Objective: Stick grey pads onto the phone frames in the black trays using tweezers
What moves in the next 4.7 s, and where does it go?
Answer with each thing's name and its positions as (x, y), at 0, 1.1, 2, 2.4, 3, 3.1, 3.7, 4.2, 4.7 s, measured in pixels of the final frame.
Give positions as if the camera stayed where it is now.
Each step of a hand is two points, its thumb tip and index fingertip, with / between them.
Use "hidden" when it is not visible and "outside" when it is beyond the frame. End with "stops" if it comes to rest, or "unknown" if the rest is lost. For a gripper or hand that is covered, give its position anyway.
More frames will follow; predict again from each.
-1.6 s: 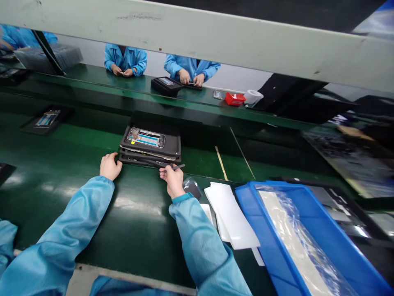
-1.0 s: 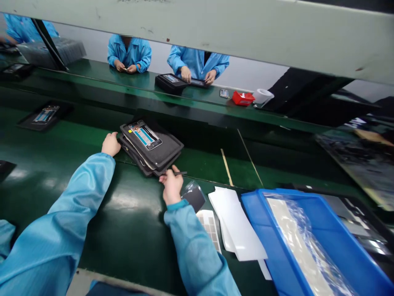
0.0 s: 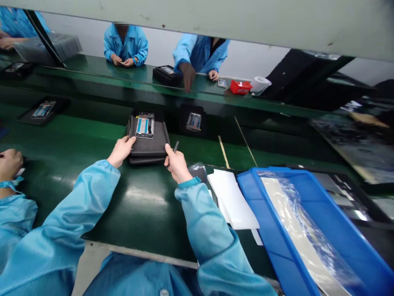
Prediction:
black tweezers: (175, 148) (247, 223) (246, 195) (244, 193) (241, 190) (240, 188) (174, 177) (167, 176) (167, 177)
black tray with phone frame: (149, 136) (155, 209) stops
small clear bag with black sheet: (199, 173) (202, 176) (210, 184) (208, 184) (201, 181) (200, 177) (191, 175) stops
left hand: (133, 136)/(134, 137) (202, 176)/(196, 166) (215, 181)/(208, 183) (215, 181)/(208, 182) (207, 176)/(199, 177) (203, 174)/(197, 171) (153, 221)/(152, 212) (144, 193)/(144, 185) (144, 191)/(144, 183)
right hand: (165, 141)/(166, 157) (231, 220)/(227, 217) (229, 188)/(232, 184) (226, 186)/(228, 183) (222, 182)/(225, 181) (220, 181)/(224, 179) (159, 177)/(162, 178) (154, 176)/(157, 179) (154, 177)/(156, 180)

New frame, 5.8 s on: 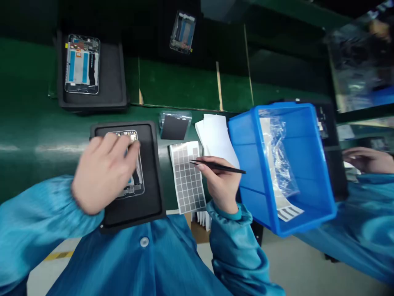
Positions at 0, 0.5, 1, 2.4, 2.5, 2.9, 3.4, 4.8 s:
black tweezers: (218, 167) (199, 162) (200, 161) (165, 166) (161, 166) (154, 155) (144, 148) (145, 148)
small grey pad: hidden hidden hidden (128, 170) (126, 169) (122, 160) (115, 154) (116, 151)
left hand: (135, 156)/(138, 150) (176, 148)/(174, 150) (176, 147)/(174, 151) (123, 167)/(125, 172) (121, 166)/(123, 172) (116, 181)/(116, 170) (123, 191)/(122, 181) (112, 170)/(112, 159)
right hand: (196, 163)/(201, 158) (183, 162)/(184, 158) (184, 161)/(185, 157) (141, 169)/(147, 163) (138, 169)/(143, 163) (132, 155)/(137, 153) (123, 149)/(126, 148) (124, 149)/(127, 148)

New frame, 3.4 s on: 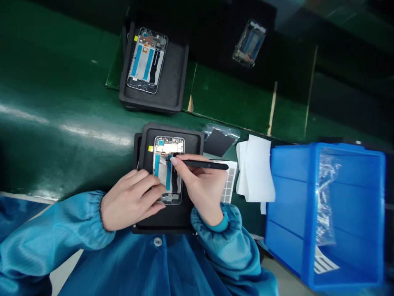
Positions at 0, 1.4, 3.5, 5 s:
black tweezers: (199, 164) (198, 163) (244, 195) (266, 220)
left hand: (163, 200)/(163, 189) (156, 175)/(156, 164) (144, 162)/(152, 144) (206, 196)/(206, 200)
right hand: (173, 158)/(177, 157) (173, 158)/(176, 157) (228, 192)/(227, 188) (228, 207)/(235, 206)

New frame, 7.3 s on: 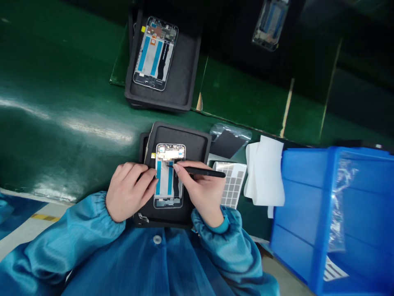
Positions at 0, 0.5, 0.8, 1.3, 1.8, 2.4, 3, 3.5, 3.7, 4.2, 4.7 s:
black tweezers: (198, 170) (196, 170) (217, 176) (268, 191) (300, 190) (286, 170) (286, 167) (198, 159) stops
small clear bag with black sheet: (229, 141) (229, 141) (229, 141) (229, 141) (225, 141) (234, 150) (225, 145) (225, 141) stops
left hand: (154, 179)/(155, 172) (158, 178)/(164, 163) (157, 177)/(166, 165) (162, 179)/(166, 168) (223, 133)/(227, 127) (238, 145)/(233, 144) (221, 138)/(227, 124) (154, 166)/(159, 157) (153, 168)/(160, 157) (154, 168)/(160, 157) (155, 171)/(165, 159)
right hand: (175, 166)/(178, 164) (176, 166)/(178, 163) (193, 169)/(195, 166) (242, 179)/(244, 176) (274, 177)/(276, 173) (264, 158)/(270, 154) (258, 155)/(259, 152) (179, 157)/(180, 157) (176, 157)/(177, 157) stops

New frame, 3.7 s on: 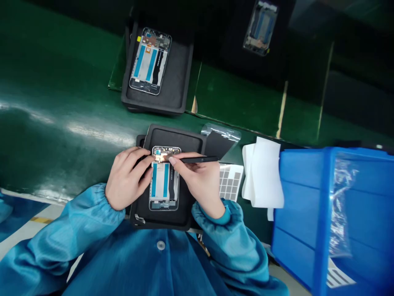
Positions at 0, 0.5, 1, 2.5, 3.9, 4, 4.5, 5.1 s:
black tweezers: (191, 160) (190, 160) (190, 162) (280, 175) (265, 164) (266, 166) (185, 163) (179, 160)
left hand: (149, 168)/(155, 158) (150, 169)/(156, 159) (151, 172)/(160, 161) (110, 128)/(98, 98) (217, 142)/(216, 142) (215, 141)/(213, 138) (144, 172)/(148, 165) (145, 174)/(150, 166)
right hand: (171, 158)/(172, 158) (170, 158)/(172, 158) (169, 160)/(171, 158) (256, 166)/(253, 161) (242, 153)/(244, 149) (245, 153)/(245, 150) (165, 165)/(168, 165) (161, 161)/(165, 164)

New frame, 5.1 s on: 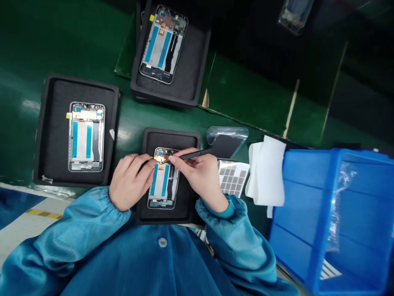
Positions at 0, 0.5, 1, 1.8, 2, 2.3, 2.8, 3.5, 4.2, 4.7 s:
black tweezers: (190, 155) (190, 156) (190, 158) (258, 204) (253, 207) (256, 208) (256, 208) (275, 222) (221, 202) (198, 181)
small grey pad: hidden hidden hidden hidden hidden hidden hidden (224, 208) (180, 197) (164, 175)
left hand: (151, 169)/(157, 161) (151, 169)/(156, 161) (153, 173)/(162, 161) (222, 184)/(219, 181) (220, 184)/(218, 181) (222, 185)/(222, 181) (222, 186)/(222, 181) (223, 206)/(221, 203) (177, 192)/(178, 196) (147, 173)/(152, 168)
right hand: (170, 156)/(174, 159) (170, 156)/(173, 159) (170, 159)/(172, 159) (236, 198)/(238, 195) (234, 201)/(235, 197) (235, 201)/(239, 199) (235, 201)/(238, 198) (240, 212)/(250, 211) (195, 197)/(200, 195) (175, 173)/(179, 173)

